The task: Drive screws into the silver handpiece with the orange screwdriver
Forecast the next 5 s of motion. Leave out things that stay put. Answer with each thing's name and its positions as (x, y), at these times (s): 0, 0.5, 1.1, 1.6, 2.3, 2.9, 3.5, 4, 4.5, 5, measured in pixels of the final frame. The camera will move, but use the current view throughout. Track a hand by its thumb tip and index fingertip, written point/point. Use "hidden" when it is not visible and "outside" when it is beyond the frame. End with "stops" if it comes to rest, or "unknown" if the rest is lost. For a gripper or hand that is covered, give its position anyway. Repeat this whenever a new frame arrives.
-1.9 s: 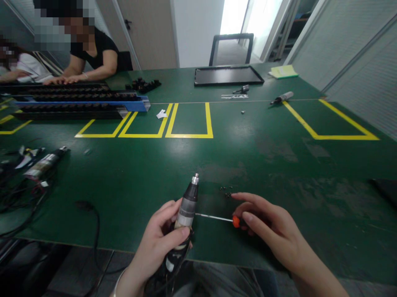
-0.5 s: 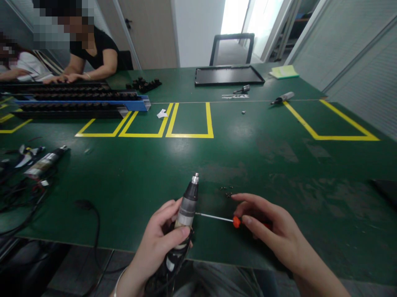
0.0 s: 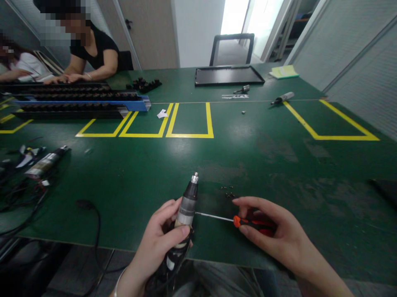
right hand: (240, 222)/(232, 204) (240, 220)/(232, 206) (239, 215)/(231, 205) (242, 212)/(230, 201) (240, 214)/(229, 199) (244, 215)/(232, 198) (244, 216)/(232, 199) (242, 219)/(236, 203) (243, 217)/(234, 206) (242, 213)/(232, 204)

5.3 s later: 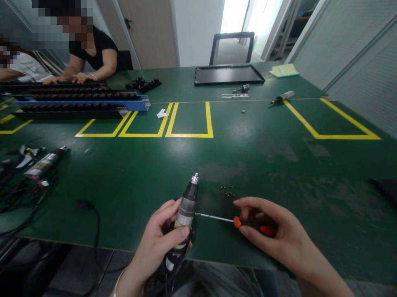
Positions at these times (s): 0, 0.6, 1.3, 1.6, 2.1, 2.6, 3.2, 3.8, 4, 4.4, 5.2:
right hand: (242, 223)/(234, 206) (242, 220)/(235, 204) (240, 221)/(232, 208) (242, 213)/(231, 202) (240, 220)/(233, 204) (241, 223)/(234, 208) (241, 215)/(231, 205) (240, 212)/(228, 201) (241, 217)/(232, 202) (245, 215)/(232, 199) (239, 213)/(229, 205)

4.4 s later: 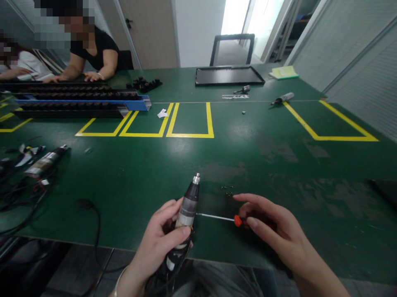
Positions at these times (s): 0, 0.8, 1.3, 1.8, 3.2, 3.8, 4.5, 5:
right hand: (246, 215)/(233, 199) (240, 213)/(230, 205) (242, 218)/(231, 203) (244, 224)/(233, 205) (243, 219)/(233, 203) (242, 222)/(233, 204) (242, 215)/(231, 202) (240, 221)/(233, 204)

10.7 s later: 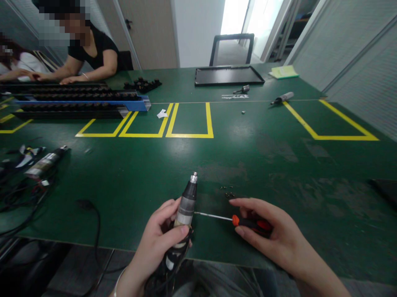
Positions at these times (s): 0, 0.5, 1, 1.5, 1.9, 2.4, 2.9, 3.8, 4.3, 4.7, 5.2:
right hand: (239, 224)/(229, 206) (241, 224)/(232, 207) (242, 220)/(228, 205) (244, 214)/(230, 202) (245, 218)/(233, 200) (242, 223)/(232, 205) (241, 217)/(231, 205) (240, 223)/(231, 203) (240, 215)/(231, 202) (244, 212)/(229, 200) (244, 221)/(234, 204)

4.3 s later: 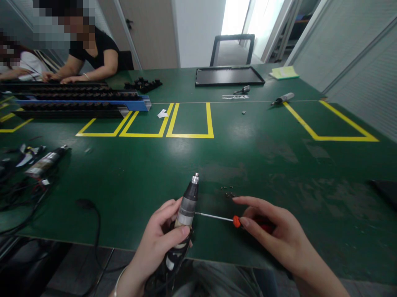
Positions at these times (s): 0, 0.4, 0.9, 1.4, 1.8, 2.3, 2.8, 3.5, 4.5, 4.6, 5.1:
right hand: (241, 215)/(231, 202) (244, 212)/(230, 200) (244, 221)/(235, 204) (243, 222)/(236, 211) (242, 214)/(230, 204) (246, 221)/(233, 205) (244, 221)/(233, 204) (243, 221)/(232, 206) (243, 212)/(229, 202) (243, 215)/(230, 205) (246, 215)/(232, 203)

